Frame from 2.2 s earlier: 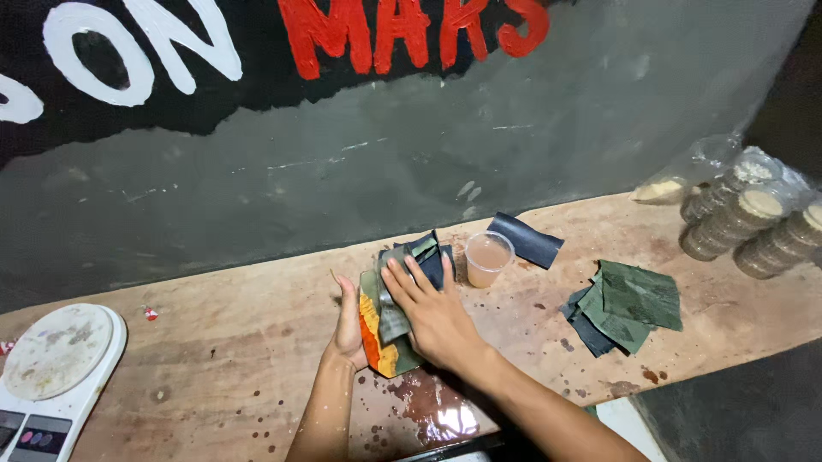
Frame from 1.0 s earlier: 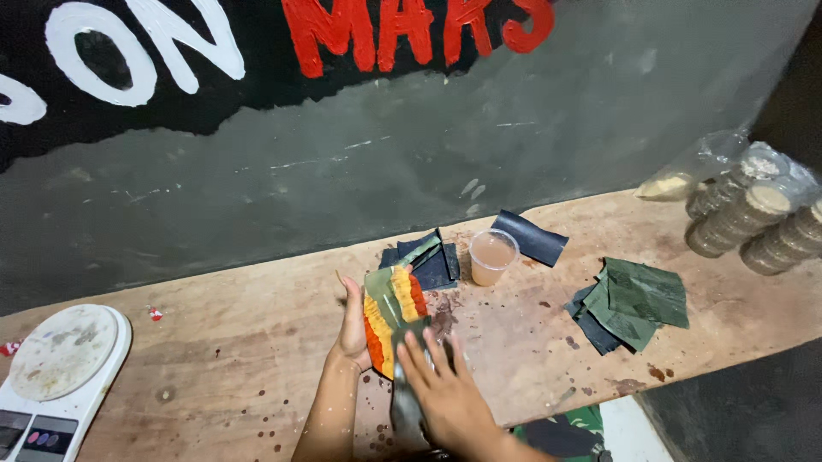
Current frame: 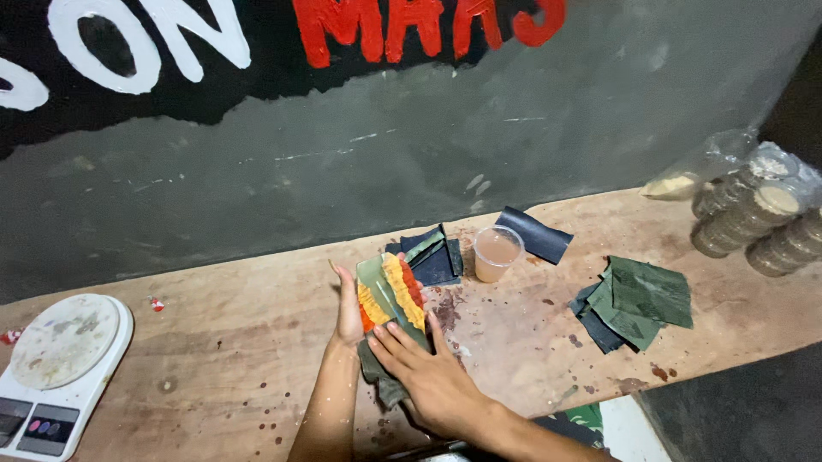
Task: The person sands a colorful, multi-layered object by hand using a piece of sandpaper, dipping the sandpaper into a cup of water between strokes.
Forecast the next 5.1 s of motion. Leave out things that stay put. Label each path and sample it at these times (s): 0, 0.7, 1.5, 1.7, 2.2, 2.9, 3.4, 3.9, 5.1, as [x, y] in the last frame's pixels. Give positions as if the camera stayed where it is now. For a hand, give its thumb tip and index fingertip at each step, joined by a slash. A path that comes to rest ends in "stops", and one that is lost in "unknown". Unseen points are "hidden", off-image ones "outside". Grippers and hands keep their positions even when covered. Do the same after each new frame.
red, yellow and green striped slab: [389, 305] [382, 303] [397, 294] [398, 296] [400, 297] [383, 289] [380, 300] [382, 310] [384, 308]
wet gray-green sandpaper piece: [389, 363] [464, 315] [455, 304] [456, 305] [458, 305] [417, 341] [399, 351] [516, 236] [494, 244]
left hand: [334, 268]/[403, 257] [368, 287]/[384, 255] [411, 295]/[348, 246] [388, 279]/[378, 263] [387, 281]/[380, 269] [392, 301]/[396, 271] [327, 283]/[387, 263] [329, 276]/[395, 263] [332, 271]/[398, 258]
right hand: [409, 388]/[372, 340] [483, 298]/[457, 305] [422, 314]/[425, 294] [423, 313]/[428, 300] [428, 311]/[425, 287] [423, 342]/[404, 305] [432, 369]/[384, 340] [535, 263]/[504, 221] [493, 254]/[501, 252]

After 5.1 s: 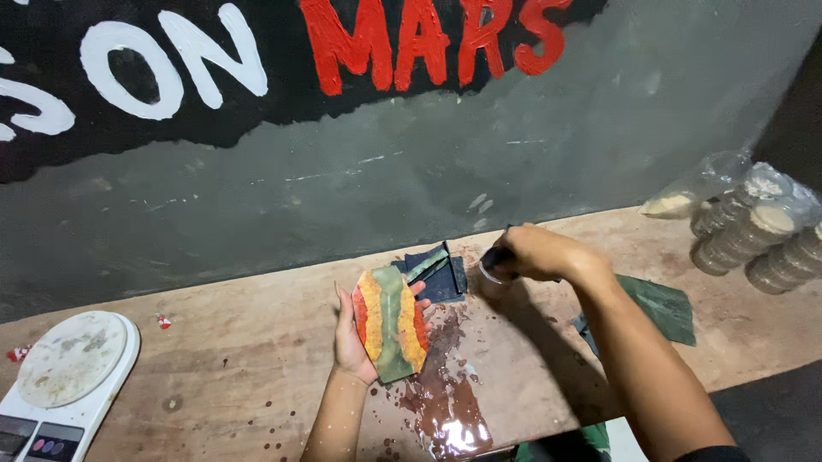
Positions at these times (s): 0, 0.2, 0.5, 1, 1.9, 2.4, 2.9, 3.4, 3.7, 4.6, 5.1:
red, yellow and green striped slab: [389, 325] [390, 325] [390, 328] [391, 329] [391, 330] [393, 330] [390, 328] [392, 346] [391, 325] [394, 331] [397, 322]
wet gray-green sandpaper piece: [497, 261] [496, 265] [493, 268] [495, 269] [497, 265] [468, 267] [390, 333] [386, 307] [389, 357] [382, 320] [392, 354]
left hand: [338, 287]/[403, 274] [341, 289]/[406, 275] [339, 290]/[408, 278] [354, 290]/[403, 277] [342, 289]/[411, 282] [351, 289]/[404, 276] [349, 286]/[410, 279] [358, 292]/[409, 281] [343, 293]/[391, 271] stops
right hand: [496, 271]/[503, 269] [519, 271]/[517, 274] [500, 272]/[504, 273] [505, 272]/[505, 275] [519, 270]/[513, 275] [499, 272]/[453, 240] [413, 361]/[380, 325] [405, 332]/[375, 288] [406, 385]/[376, 343] [381, 349]/[372, 300] [412, 381]/[385, 337]

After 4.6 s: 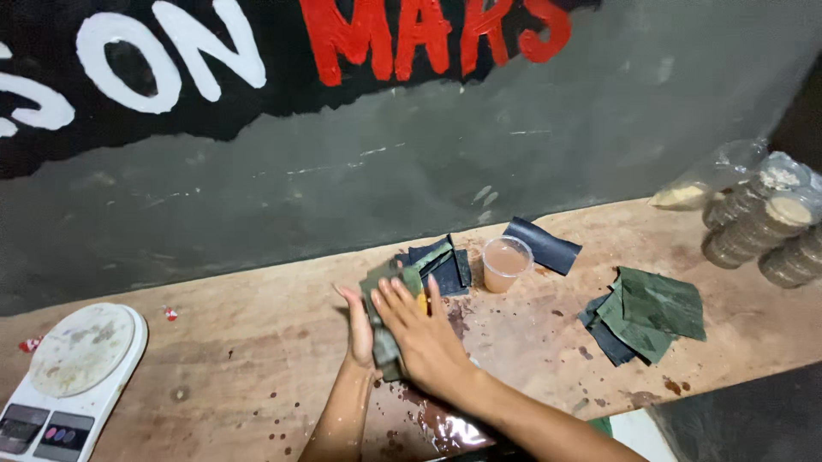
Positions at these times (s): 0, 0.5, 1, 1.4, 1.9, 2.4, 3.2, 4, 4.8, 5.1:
wet gray-green sandpaper piece: [385, 313] [396, 347] [402, 315] [404, 310] [398, 345] [409, 307] [398, 327] [397, 321] [409, 305] [413, 328]
left hand: [339, 288]/[410, 275] [344, 286]/[400, 261] [353, 288]/[418, 278] [354, 287]/[416, 272] [352, 287]/[407, 265] [352, 288]/[412, 271] [349, 288]/[412, 266] [352, 290]/[410, 279] [352, 289]/[408, 271] [354, 290]/[412, 265]
right hand: [384, 342]/[375, 293] [415, 374]/[388, 330] [409, 343]/[394, 295] [418, 333]/[397, 285] [416, 372]/[389, 325] [406, 335]/[405, 285] [410, 350]/[388, 305] [409, 343]/[384, 298] [406, 345]/[403, 282] [424, 356]/[405, 307]

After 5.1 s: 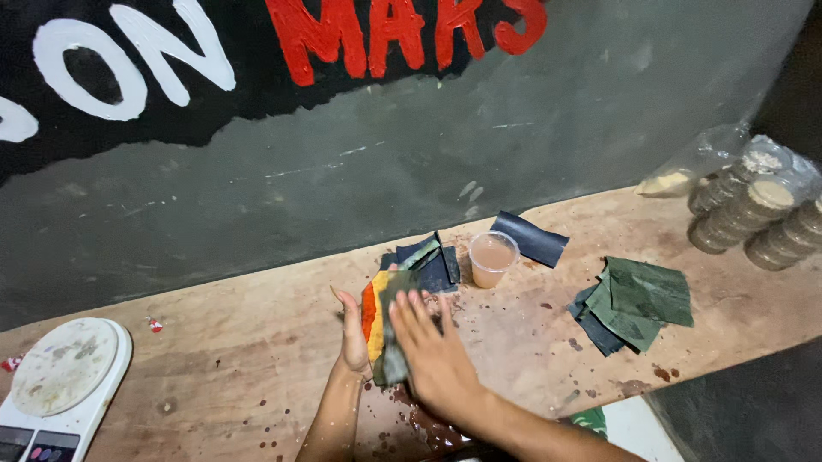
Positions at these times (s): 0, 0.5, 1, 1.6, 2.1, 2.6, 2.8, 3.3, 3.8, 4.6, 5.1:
wet gray-green sandpaper piece: [399, 327] [391, 287] [380, 342] [387, 347] [381, 320] [385, 291] [398, 316] [398, 305] [397, 320] [376, 292] [380, 339]
left hand: [337, 291]/[397, 264] [335, 290]/[390, 265] [334, 292]/[392, 275] [337, 290]/[400, 275] [337, 294]/[395, 276] [336, 293]/[389, 266] [337, 291]/[393, 263] [345, 290]/[393, 271] [340, 288]/[394, 260] [337, 290]/[384, 264] [327, 291]/[411, 283]
right hand: [413, 355]/[391, 306] [401, 313]/[386, 264] [398, 366]/[367, 323] [403, 373]/[375, 331] [388, 340]/[368, 296] [401, 309]/[377, 265] [420, 343]/[392, 294] [412, 332]/[393, 282] [415, 346]/[392, 297] [394, 313]/[367, 267] [399, 360]/[369, 322]

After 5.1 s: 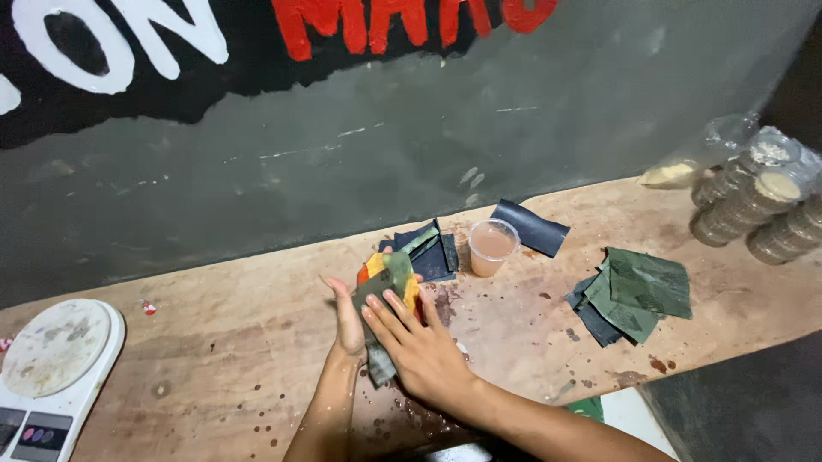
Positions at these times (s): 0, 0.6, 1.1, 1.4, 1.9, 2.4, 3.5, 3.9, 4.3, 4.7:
red, yellow and green striped slab: [388, 302] [386, 304] [383, 333] [389, 305] [382, 316] [383, 314] [385, 312] [384, 312] [387, 308] [384, 321]
wet gray-green sandpaper piece: [378, 327] [377, 330] [368, 282] [380, 331] [384, 291] [392, 284] [405, 327] [399, 278] [396, 340] [386, 275]
left hand: [324, 279]/[410, 272] [324, 279]/[391, 249] [329, 281]/[376, 255] [328, 281]/[389, 261] [333, 273]/[397, 256] [335, 277]/[388, 254] [336, 279]/[392, 251] [334, 278]/[391, 255] [337, 278]/[391, 251] [333, 266]/[397, 258]
right hand: [396, 349]/[367, 310] [397, 354]/[362, 314] [384, 304]/[357, 259] [394, 353]/[369, 312] [406, 320]/[374, 269] [407, 316]/[386, 260] [417, 358]/[400, 305] [408, 314]/[396, 255] [410, 374]/[385, 319] [404, 310]/[381, 250]

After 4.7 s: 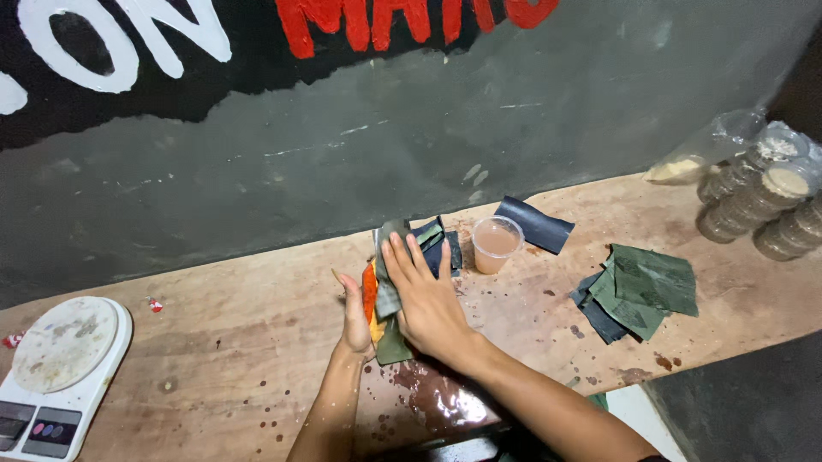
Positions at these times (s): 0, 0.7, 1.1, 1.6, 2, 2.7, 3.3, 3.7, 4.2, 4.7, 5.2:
red, yellow and green striped slab: [388, 317] [386, 329] [395, 299] [388, 317] [389, 306] [386, 303] [388, 300] [387, 322] [391, 302] [388, 317] [388, 309]
wet gray-green sandpaper piece: [390, 271] [377, 280] [381, 325] [383, 270] [388, 309] [390, 315] [386, 324] [379, 278] [387, 322] [380, 266] [381, 288]
left hand: [337, 262]/[401, 254] [340, 276]/[391, 257] [336, 275]/[374, 258] [329, 265]/[401, 257] [330, 266]/[403, 253] [330, 270]/[392, 244] [331, 270]/[394, 246] [334, 260]/[398, 247] [335, 268]/[404, 254] [330, 261]/[402, 252] [333, 275]/[393, 254]
right hand: [408, 306]/[385, 246] [384, 306]/[368, 255] [399, 349]/[371, 304] [407, 303]/[379, 246] [418, 328]/[379, 287] [418, 328]/[386, 290] [406, 348]/[377, 304] [409, 300]/[377, 258] [415, 342]/[376, 304] [407, 292]/[378, 245] [410, 311]/[375, 268]

